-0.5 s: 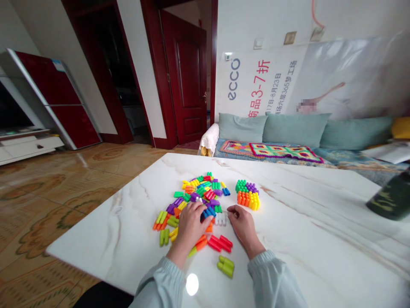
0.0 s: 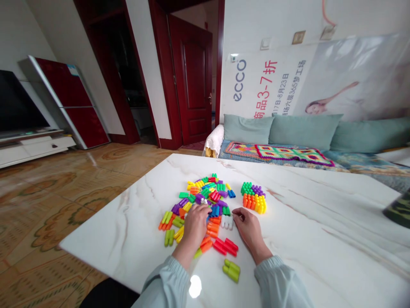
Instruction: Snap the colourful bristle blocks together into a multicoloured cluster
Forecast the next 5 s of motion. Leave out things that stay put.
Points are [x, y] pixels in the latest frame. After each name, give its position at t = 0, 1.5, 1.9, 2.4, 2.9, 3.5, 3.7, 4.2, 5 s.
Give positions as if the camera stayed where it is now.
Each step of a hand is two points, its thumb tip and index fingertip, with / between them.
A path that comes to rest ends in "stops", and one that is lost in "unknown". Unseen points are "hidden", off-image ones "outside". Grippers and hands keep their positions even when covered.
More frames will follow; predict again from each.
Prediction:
left hand: [205, 214]/[213, 212] [211, 197]/[210, 195] [202, 187]/[203, 183] [201, 192]/[207, 187] [184, 205]/[192, 202] [200, 207]/[204, 197] [201, 191]/[205, 187] [202, 190]/[210, 185] [203, 185]/[207, 178]

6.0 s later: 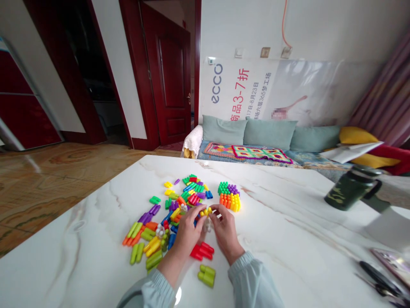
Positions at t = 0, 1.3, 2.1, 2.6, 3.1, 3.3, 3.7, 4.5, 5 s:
yellow block: [205, 211] [238, 210] stops
yellow block: hidden hidden hidden hidden [198, 207] [207, 201] [207, 201] [208, 214] [209, 222]
lime green block: hidden hidden hidden hidden [197, 197] [202, 212] [214, 209] [210, 212] [208, 214]
left hand: [203, 215]/[207, 207] [203, 216]/[208, 212] [187, 199]/[194, 195] [167, 196]/[175, 192] [192, 205]/[194, 202] [202, 218]/[205, 214] [186, 217]/[194, 214] [190, 219]/[200, 218] [197, 216]/[201, 205]
right hand: [212, 214]/[209, 210] [246, 214]/[243, 207] [207, 220]/[204, 219] [207, 220]/[204, 219] [207, 214]/[206, 210] [206, 215]/[205, 211] [216, 212]/[209, 206] [207, 209]/[205, 208] [206, 218]/[209, 213]

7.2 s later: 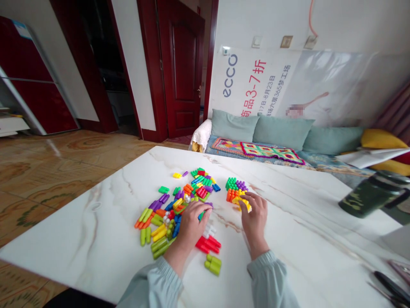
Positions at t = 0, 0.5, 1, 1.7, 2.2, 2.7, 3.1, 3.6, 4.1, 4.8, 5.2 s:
yellow block: [242, 202] [258, 201] [256, 200] [250, 197] stops
red block: [214, 245] [214, 245] [214, 245] [214, 245] [214, 245] [212, 241] [215, 229] [217, 220] [220, 215] stops
lime green block: [213, 264] [213, 264] [213, 264] [213, 264] [213, 264] [213, 257] [217, 238] [221, 242] stops
white block: [209, 229] [209, 229] [209, 229] [209, 229] [209, 229] [209, 229] hidden hidden hidden [216, 224] [214, 223]
left hand: [209, 209]/[212, 210] [209, 209]/[212, 210] [209, 209]/[212, 210] [210, 209]/[212, 210] [205, 207]/[208, 207] [204, 207]/[207, 205] [205, 207]/[208, 206] [212, 212]/[214, 214] [215, 219]/[218, 216] [213, 227]/[221, 221] [208, 220]/[217, 217]
right hand: [243, 199]/[241, 198] [264, 203]/[262, 199] [262, 201]/[260, 197] [254, 195]/[252, 192] [216, 202]/[213, 202] [210, 262]/[209, 227] [219, 237]/[212, 224] [218, 222]/[216, 223] [224, 216]/[224, 215] [225, 221]/[223, 217] [227, 217]/[225, 214]

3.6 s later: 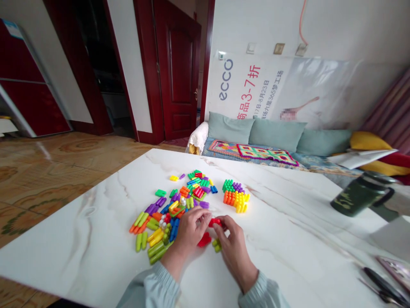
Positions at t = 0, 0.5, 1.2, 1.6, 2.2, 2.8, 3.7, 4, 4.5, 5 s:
white block: hidden hidden [213, 226] [211, 225] [211, 226] [211, 223] [203, 228] stops
yellow block: hidden hidden hidden hidden hidden [174, 206] [185, 194] [211, 208] [223, 210] [249, 200]
left hand: [209, 215]/[212, 216] [213, 221]/[215, 219] [210, 230]/[219, 223] [205, 222]/[215, 220] [206, 221]/[215, 221] [205, 219]/[214, 217] [184, 197]/[184, 194] [212, 205]/[211, 203] [216, 212]/[218, 211] [210, 209]/[213, 207]
right hand: [215, 225]/[213, 226] [221, 218]/[222, 217] [222, 223]/[220, 220] [224, 219]/[222, 216] [225, 218]/[222, 216] [220, 223]/[217, 221] [215, 221]/[216, 221] [224, 215]/[221, 206] [225, 213]/[229, 206] [248, 201]/[251, 199]

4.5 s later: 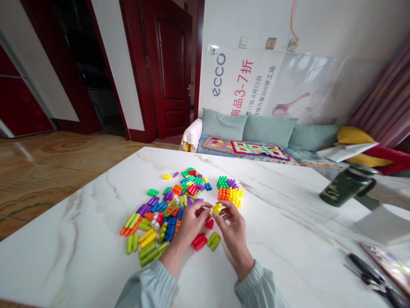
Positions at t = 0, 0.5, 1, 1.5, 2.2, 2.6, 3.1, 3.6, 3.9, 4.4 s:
red block: [209, 224] [209, 224] [209, 224] [209, 224] [210, 221] [211, 221] [210, 222] [209, 219] [208, 217] [207, 214]
yellow block: [217, 208] [243, 196] [242, 197] [241, 198] [241, 198] [241, 198] [241, 198] [241, 198] [241, 198] hidden
yellow block: [147, 238] [147, 238] [147, 238] [147, 238] [147, 238] [147, 238] [163, 205] [208, 221] [210, 221] [249, 198]
left hand: [210, 210]/[212, 208] [204, 207]/[207, 205] [203, 208]/[206, 205] [201, 207]/[205, 205] [173, 200]/[170, 191] [146, 238]/[148, 226] [158, 202]/[163, 200] [209, 211]/[207, 212] [211, 213]/[210, 212] [207, 213]/[210, 211]
right hand: [219, 211]/[223, 203] [242, 198]/[245, 195] [242, 197]/[244, 197] [241, 200]/[240, 199] [209, 223]/[210, 220] [208, 223]/[209, 221] [209, 222]/[209, 220] [211, 225]/[208, 211] [213, 226]/[208, 214] [246, 202]/[246, 198]

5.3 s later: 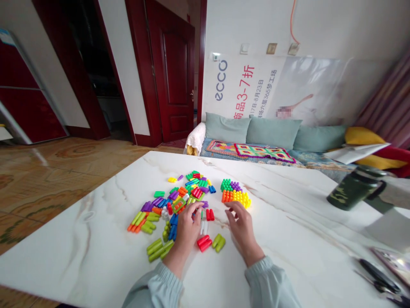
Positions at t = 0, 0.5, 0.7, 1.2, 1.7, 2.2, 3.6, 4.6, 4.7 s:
red block: [210, 215] [214, 216] [214, 213] [208, 220] [211, 212] [207, 209] [228, 203] [228, 199] [228, 199]
left hand: [199, 209]/[205, 205] [202, 211]/[208, 208] [203, 212]/[209, 208] [204, 212]/[209, 209] [208, 212]/[211, 205] [204, 209]/[204, 206] [225, 203]/[227, 200] [209, 251]/[215, 242] [208, 247]/[213, 236]
right hand: [230, 210]/[225, 203] [217, 219]/[211, 215] [220, 216]/[215, 213] [212, 225]/[202, 218] [214, 215]/[215, 206] [211, 216]/[211, 219] [211, 227]/[207, 228] [214, 221]/[209, 222] [213, 221]/[209, 221]

